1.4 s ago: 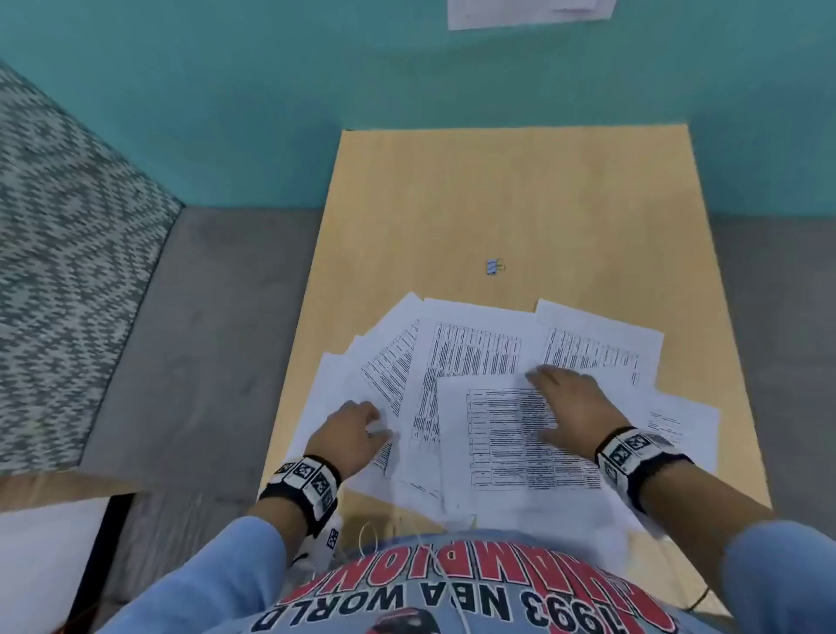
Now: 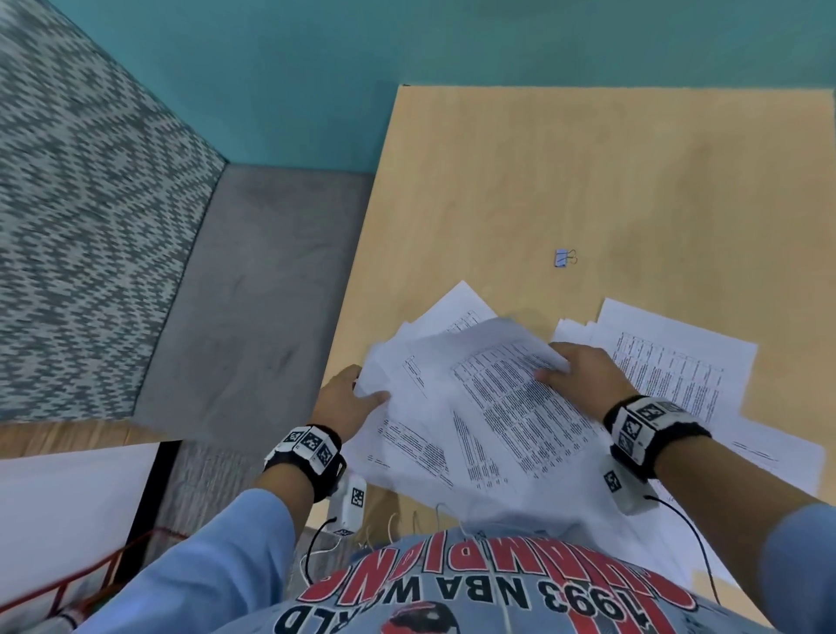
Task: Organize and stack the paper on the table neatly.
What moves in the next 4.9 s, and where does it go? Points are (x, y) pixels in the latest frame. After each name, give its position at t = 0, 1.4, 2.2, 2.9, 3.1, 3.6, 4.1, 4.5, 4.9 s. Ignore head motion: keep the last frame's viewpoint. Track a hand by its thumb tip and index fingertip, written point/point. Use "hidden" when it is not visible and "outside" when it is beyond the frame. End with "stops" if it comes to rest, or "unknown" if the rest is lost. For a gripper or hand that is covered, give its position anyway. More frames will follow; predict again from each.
stack of printed white paper sheets: (477, 405) (462, 382) (427, 377) (546, 369) (611, 339) (625, 388) (648, 390) (648, 405) (638, 416)
left hand: (387, 390)/(371, 388) (342, 369)/(327, 383) (348, 336)/(375, 348) (356, 342)/(380, 241) (455, 364)/(460, 313) (545, 385)/(544, 365) (565, 391)/(564, 369) (570, 391)/(564, 359) (539, 393)/(536, 366)
right hand: (541, 374)/(544, 374) (550, 333)/(550, 317) (508, 343)/(507, 337) (645, 361)/(648, 349) (759, 379)/(760, 341) (687, 425)/(700, 415) (704, 429)/(730, 394) (705, 431)/(697, 446) (681, 455)/(690, 413)

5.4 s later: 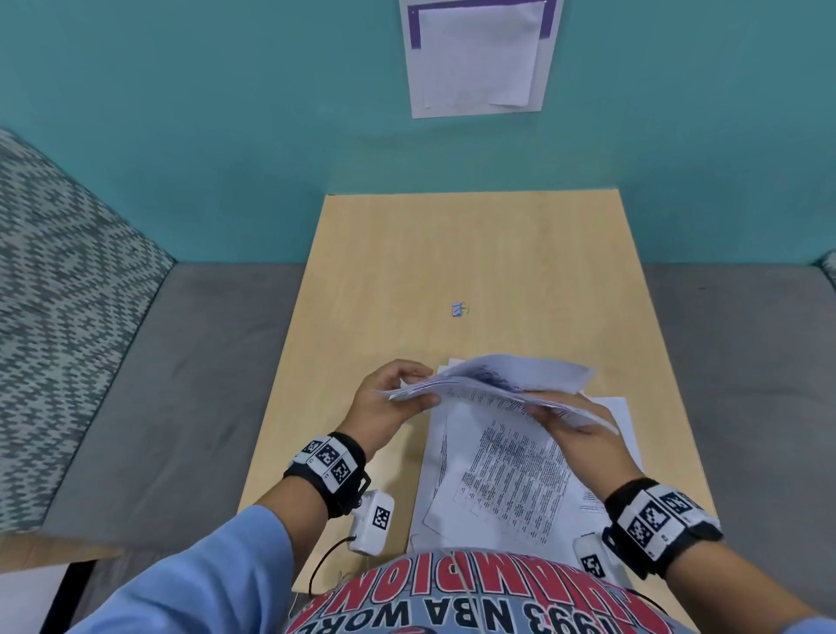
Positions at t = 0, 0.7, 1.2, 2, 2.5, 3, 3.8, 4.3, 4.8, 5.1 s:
stack of printed white paper sheets: (496, 384) (491, 367) (496, 376) (490, 359) (499, 368) (489, 395) (500, 384) (505, 391) (494, 389) (498, 396)
left hand: (435, 400)/(428, 380) (436, 375)/(430, 359) (440, 374)/(436, 353) (448, 361)/(438, 338) (454, 319)/(450, 320) (444, 350)/(436, 360) (427, 398)/(419, 389) (427, 376)/(432, 379) (430, 375)/(429, 336) (452, 401)/(456, 375)
right hand: (533, 409)/(526, 400) (528, 386)/(532, 371) (541, 385)/(586, 354) (534, 368)/(531, 352) (529, 370)/(530, 364) (576, 370)/(605, 326) (569, 400)/(576, 407) (581, 393)/(589, 375) (538, 379)/(535, 376) (525, 388)/(519, 374)

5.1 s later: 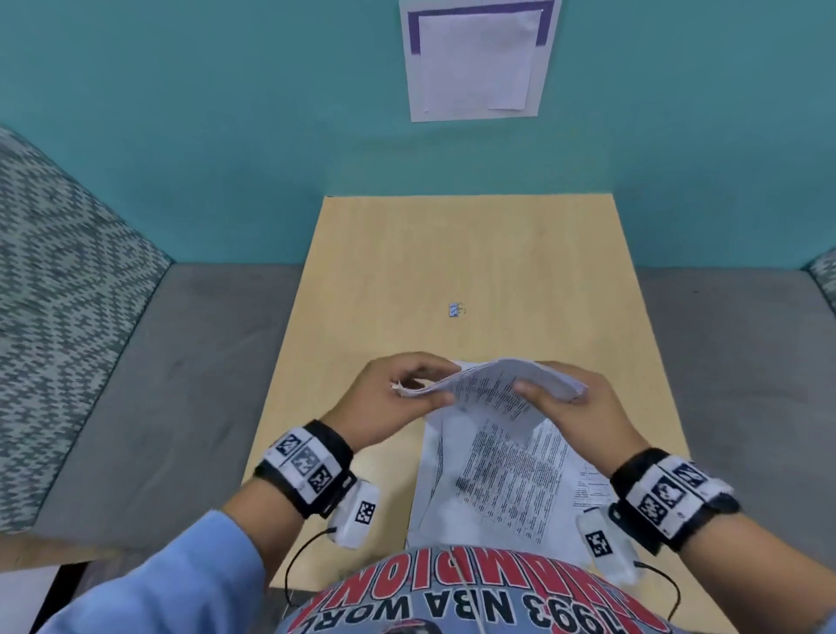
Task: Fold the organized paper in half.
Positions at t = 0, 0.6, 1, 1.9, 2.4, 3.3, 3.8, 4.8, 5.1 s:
stack of printed white paper sheets: (494, 392) (491, 393) (382, 368) (375, 406) (373, 379) (356, 426) (354, 420) (340, 414) (340, 414)
left hand: (449, 397)/(453, 371) (457, 394)/(450, 390) (350, 358)/(344, 369) (345, 388)/(340, 389) (341, 371)/(332, 383) (320, 427)/(302, 446) (318, 411)/(301, 431) (307, 403)/(288, 425) (307, 402)/(294, 423)
right hand: (520, 384)/(514, 370) (522, 366)/(522, 372) (545, 454)/(596, 472) (554, 477)/(562, 476) (587, 450)/(576, 451) (569, 425)/(573, 426) (566, 483)/(586, 463) (534, 480)/(558, 484) (576, 463)/(588, 466)

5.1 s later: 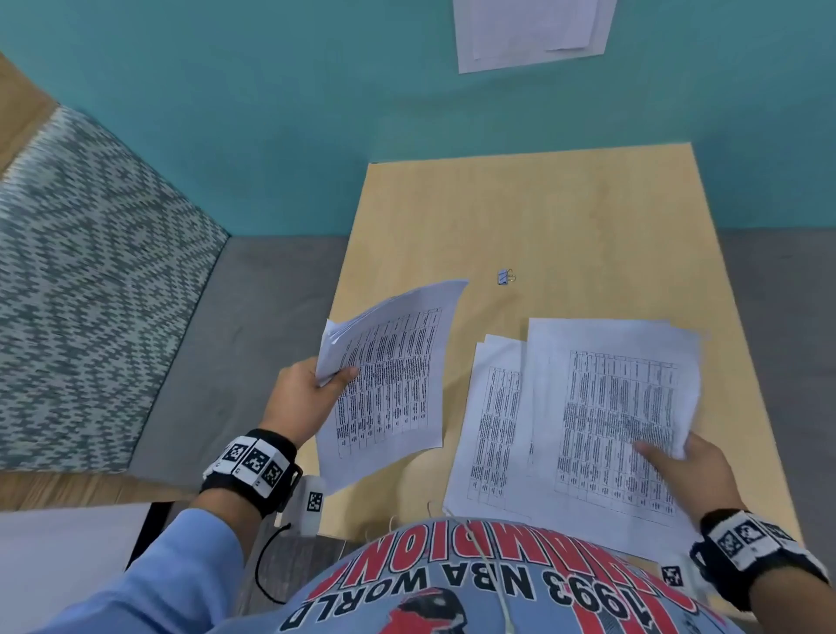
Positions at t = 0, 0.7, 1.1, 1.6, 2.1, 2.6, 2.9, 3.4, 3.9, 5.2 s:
stack of printed white paper sheets: (387, 379) (540, 357) (547, 359) (543, 375) (399, 328) (382, 328) (384, 333) (384, 337) (546, 364) (551, 362)
left hand: (354, 366)/(342, 386) (461, 316)/(474, 323) (501, 372)/(499, 348) (516, 390)/(496, 389) (384, 361)/(381, 342) (366, 362)/(359, 348) (371, 367)/(363, 352) (370, 362)/(363, 348) (457, 346)/(463, 329) (487, 364)/(483, 344)
right hand: (636, 439)/(650, 443) (596, 358)/(579, 336) (584, 382)/(592, 357) (561, 395)/(583, 422) (549, 444)/(614, 440) (598, 447)/(618, 443) (567, 450)/(616, 453) (598, 415)/(611, 399) (616, 356)/(618, 334) (619, 375)/(623, 356)

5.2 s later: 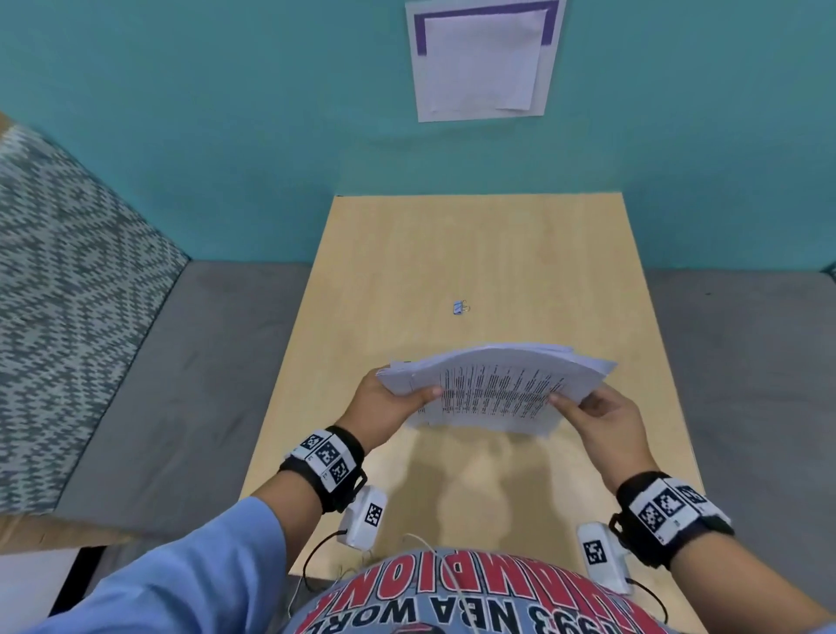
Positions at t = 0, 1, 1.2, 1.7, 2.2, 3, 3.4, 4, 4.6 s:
stack of printed white paper sheets: (494, 387) (492, 380) (501, 403) (502, 351) (491, 371) (477, 385) (496, 391) (471, 400) (500, 374)
left hand: (435, 389)/(432, 370) (443, 358)/(429, 293) (455, 378)/(468, 353) (409, 345)/(414, 336) (416, 389)/(413, 393) (514, 420)/(538, 359) (429, 369)/(408, 374) (407, 374)/(383, 375) (431, 367)/(424, 361)
right hand: (554, 399)/(557, 382) (537, 378)/(541, 372) (523, 382)/(517, 383) (569, 392)/(565, 371) (551, 395)/(558, 396) (542, 409)/(545, 382) (543, 401)/(540, 399) (536, 401)/(550, 345) (548, 344)/(536, 357)

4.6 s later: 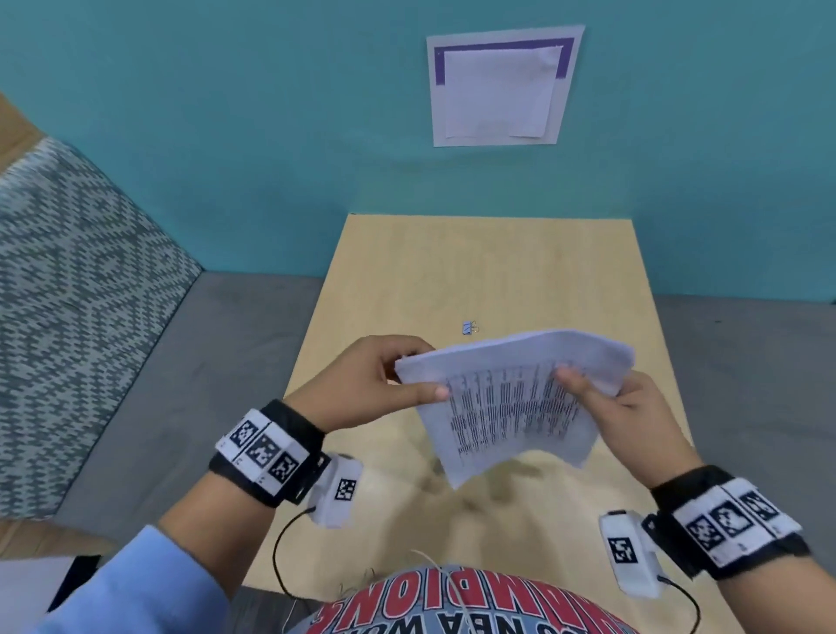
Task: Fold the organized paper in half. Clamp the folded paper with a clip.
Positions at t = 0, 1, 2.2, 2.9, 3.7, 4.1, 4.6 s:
stack of printed white paper sheets: (513, 401) (494, 409) (404, 397) (377, 368) (460, 393) (471, 416) (456, 424)
small blue binder clip: (468, 328) (468, 328) hidden (461, 332) (557, 382) (565, 386) (562, 393)
left hand: (445, 392)/(437, 385) (454, 356)/(462, 372) (379, 381)/(367, 412) (344, 363)/(336, 395) (416, 384)/(375, 401) (425, 406)/(381, 423) (414, 415)/(368, 435)
right hand: (561, 373)/(549, 385) (534, 382)/(529, 397) (465, 314)/(465, 336) (465, 332)/(470, 335) (581, 400)/(569, 366) (590, 412)/(568, 377) (576, 431)/(576, 386)

